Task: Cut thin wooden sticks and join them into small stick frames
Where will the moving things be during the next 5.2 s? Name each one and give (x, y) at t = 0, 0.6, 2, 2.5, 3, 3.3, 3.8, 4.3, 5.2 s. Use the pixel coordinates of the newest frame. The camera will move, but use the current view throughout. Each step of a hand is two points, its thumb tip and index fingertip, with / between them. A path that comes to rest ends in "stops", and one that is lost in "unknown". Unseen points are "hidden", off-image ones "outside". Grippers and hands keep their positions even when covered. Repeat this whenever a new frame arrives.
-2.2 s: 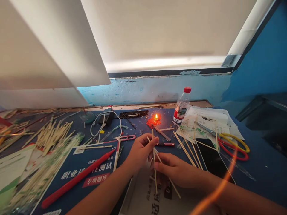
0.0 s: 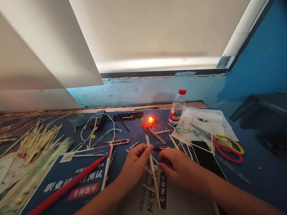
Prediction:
red and yellow scissors: (219, 142) (219, 142) (220, 144) (210, 146) (193, 148) (180, 151) (176, 165) (176, 167) (181, 161)
thin wooden stick: (153, 171) (144, 162) (148, 167) (149, 165) (148, 170) (145, 167) (144, 158) (148, 164) (144, 151)
left hand: (154, 146)/(152, 156) (146, 142)/(148, 146) (148, 160)/(155, 169) (149, 159)/(155, 167) (149, 156)/(154, 163) (145, 156)/(150, 164) (146, 165)/(155, 170) (149, 171)/(157, 175) (147, 151)/(154, 151)
right hand: (161, 167)/(161, 168) (165, 154)/(160, 149) (236, 149)/(227, 136) unknown

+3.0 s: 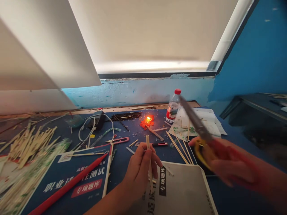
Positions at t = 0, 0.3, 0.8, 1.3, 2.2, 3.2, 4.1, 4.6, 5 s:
red and yellow scissors: (188, 140) (176, 141) (173, 155) (173, 156) (178, 150) (170, 153) (171, 152) (168, 149) (168, 151)
thin wooden stick: (149, 160) (147, 158) (145, 151) (150, 155) (145, 144) (149, 148) (151, 146) (152, 143) (152, 144)
left hand: (151, 148)/(155, 155) (146, 148)/(151, 155) (148, 155)/(156, 160) (151, 161)/(158, 164) (148, 144)/(154, 145) (153, 149)/(158, 154) (150, 151)/(157, 149) (152, 148)/(160, 150) (152, 148)/(159, 151)

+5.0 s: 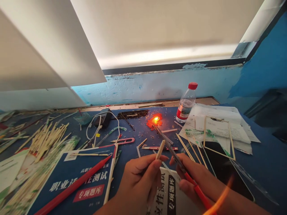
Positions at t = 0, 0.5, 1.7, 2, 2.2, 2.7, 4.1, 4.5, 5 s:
red and yellow scissors: (180, 166) (180, 170) (182, 167) (181, 166) (180, 165) (180, 168) (187, 162) (181, 164) (178, 167)
thin wooden stick: (160, 153) (160, 159) (163, 159) (163, 160) (164, 159) (164, 163) (165, 161) (162, 154) (156, 154)
left hand: (159, 160)/(167, 162) (158, 166)/(165, 160) (162, 167)/(173, 175) (165, 169)/(176, 174) (167, 169)/(177, 169) (169, 176)/(174, 159) (165, 166)/(168, 161) (161, 163)/(167, 155) (156, 161)/(161, 161)
right hand: (177, 183)/(172, 175) (179, 199)/(172, 169) (178, 177)/(179, 180) (174, 180)/(180, 172) (173, 191)/(183, 182) (171, 177)/(181, 181) (176, 171)/(190, 183) (174, 183)/(187, 186) (169, 188)/(180, 178)

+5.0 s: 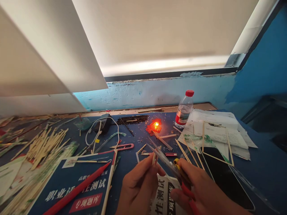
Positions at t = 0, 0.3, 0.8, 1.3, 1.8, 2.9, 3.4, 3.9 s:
red and yellow scissors: (178, 173) (177, 172) (176, 172) (176, 173) (174, 179) (173, 181) (173, 181) (179, 168)
thin wooden stick: (156, 160) (157, 160) (157, 161) (158, 164) (156, 162) (161, 166) (158, 173) (156, 181)
left hand: (155, 166)/(160, 167) (157, 168)/(162, 176) (159, 167)/(164, 177) (155, 165)/(158, 159) (156, 163)/(159, 177) (163, 172)/(166, 187) unknown
right hand: (168, 196)/(179, 185) (170, 193)/(181, 184) (169, 195)/(178, 180) (169, 195)/(180, 186) (166, 203)/(179, 191) (170, 205)/(175, 185) (164, 200)/(179, 197) (172, 174)/(181, 188)

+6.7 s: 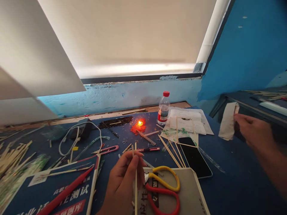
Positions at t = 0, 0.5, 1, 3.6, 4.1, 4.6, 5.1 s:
thin wooden stick: (136, 176) (135, 181) (120, 171) (159, 186) (156, 170) (149, 163) (146, 165)
thin wooden stick: (133, 156) (125, 164) (116, 173) (138, 161) (135, 174) (132, 166) (130, 160)
folded white sandpaper: hidden (149, 155) (145, 182) (145, 182) (145, 182) (146, 173) (145, 172)
left hand: (140, 154)/(142, 158) (131, 148)/(134, 152) (119, 138)/(122, 139) (148, 155)/(145, 157) (144, 154)/(144, 153) (134, 167)/(138, 155) (146, 184)/(147, 169)

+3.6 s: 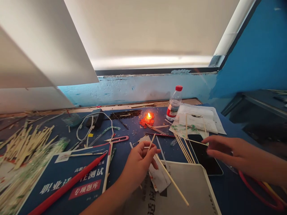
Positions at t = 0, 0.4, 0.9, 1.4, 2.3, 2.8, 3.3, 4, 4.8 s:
thin wooden stick: (170, 177) (166, 162) (159, 155) (156, 157) hidden hidden (161, 159) (170, 155) (155, 155)
thin wooden stick: (148, 152) (145, 163) (142, 156) (139, 150) (139, 150) (139, 150) (139, 150) (139, 174) (152, 151)
folded white sandpaper: (157, 170) (157, 170) (155, 164) (154, 163) (152, 162) stops
left hand: (159, 147)/(155, 149) (155, 146)/(154, 145) (144, 158)/(147, 147) (154, 174)/(155, 161) (152, 173)/(155, 160) (155, 171)/(154, 160) (156, 169)/(154, 160) (138, 151)/(138, 155) (151, 141)/(150, 149)
right hand: (209, 151)/(204, 145) (160, 162)/(152, 150) (165, 164)/(154, 155) (162, 168)/(156, 172) (168, 159)/(164, 166) unknown

